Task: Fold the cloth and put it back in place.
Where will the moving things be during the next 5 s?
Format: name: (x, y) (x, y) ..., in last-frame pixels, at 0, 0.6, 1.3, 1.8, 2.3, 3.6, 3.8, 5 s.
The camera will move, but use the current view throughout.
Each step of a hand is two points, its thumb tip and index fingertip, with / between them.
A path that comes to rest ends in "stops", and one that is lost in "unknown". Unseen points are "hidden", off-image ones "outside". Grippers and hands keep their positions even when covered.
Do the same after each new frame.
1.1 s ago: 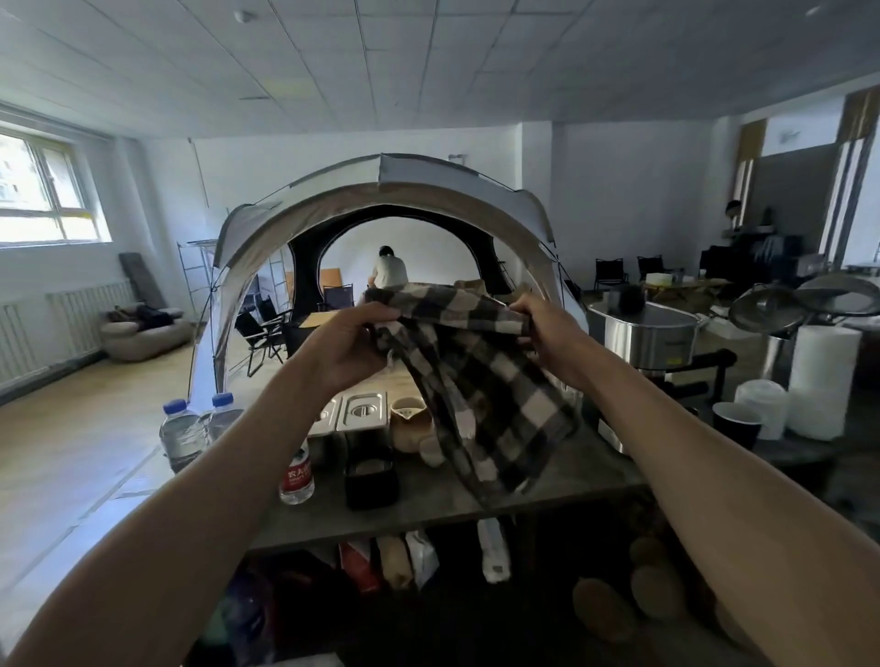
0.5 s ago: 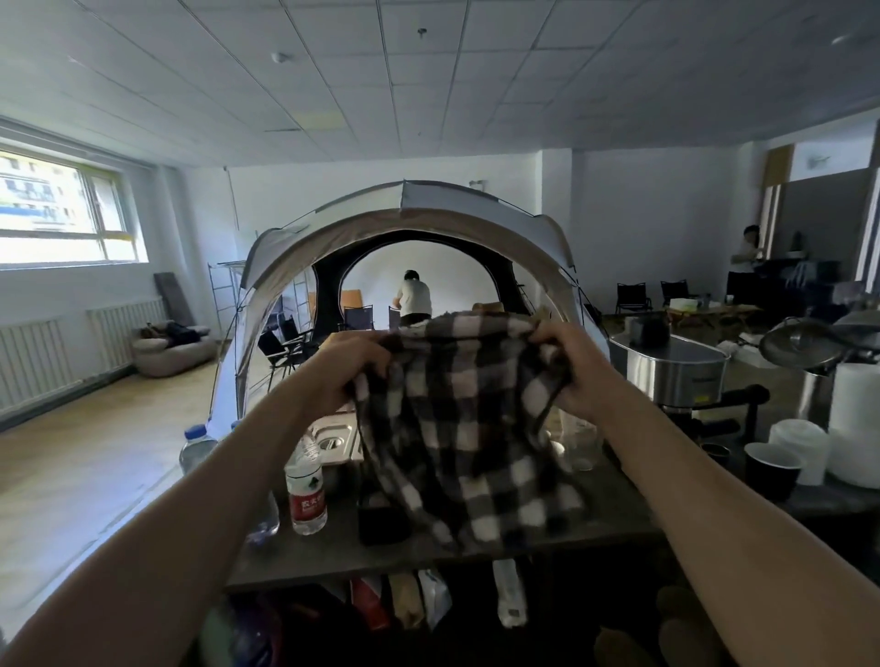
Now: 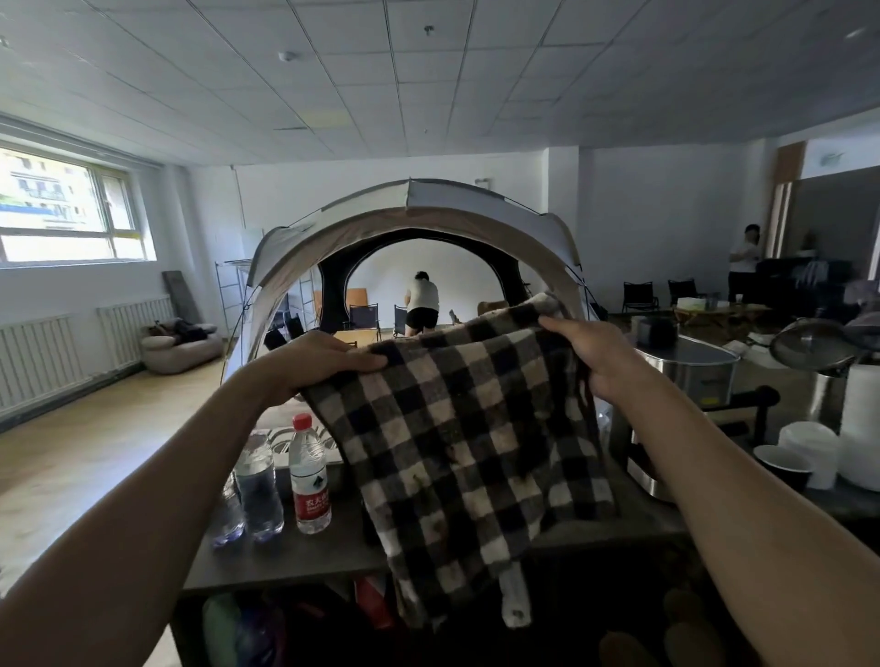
black and white checkered cloth: (461, 447) (461, 425) (435, 443) (429, 447) (439, 378) (481, 406) (468, 408) (448, 375)
left hand: (389, 366)/(370, 377) (466, 309)/(455, 337) (399, 330)/(422, 331) (362, 331)/(360, 332) (392, 318)/(424, 341) (415, 374)/(430, 342) (400, 347)/(394, 342) (396, 340)/(395, 300)
right hand: (534, 322)/(531, 333) (423, 365)/(415, 353) (507, 305)/(452, 334) (462, 447)/(432, 414) (464, 348)/(444, 333) (497, 354)/(488, 355) (500, 359)/(490, 361) (500, 328)/(497, 319)

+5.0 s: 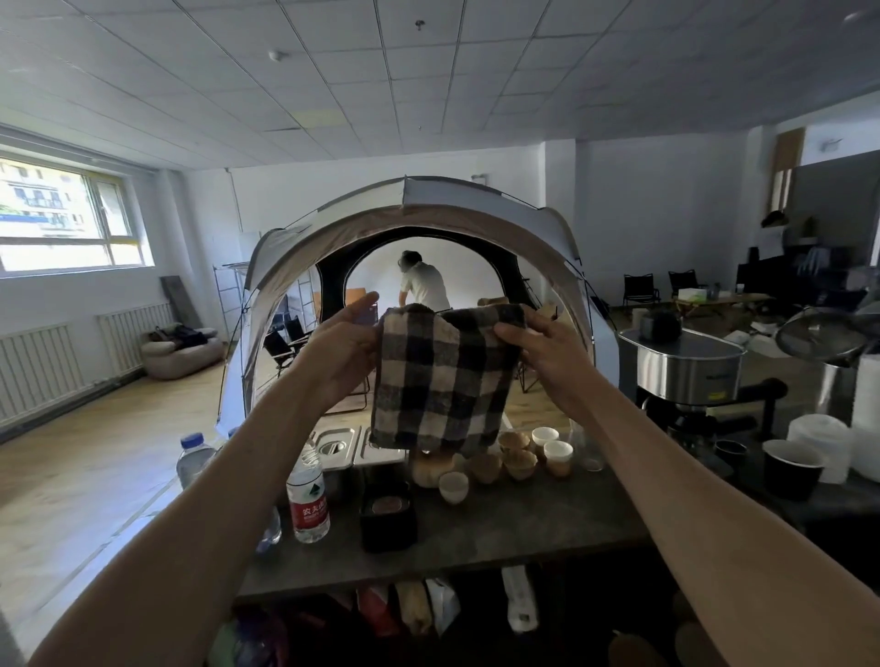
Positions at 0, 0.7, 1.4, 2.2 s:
black and white checkered cloth: (444, 378) (453, 392) (464, 638) outside
left hand: (388, 343)/(387, 301) (400, 363)/(396, 362) (420, 592)/(426, 577) outside/(432, 650)
right hand: (497, 328)/(493, 318) (492, 373)/(482, 326) (498, 640)/(486, 579) outside/(454, 652)

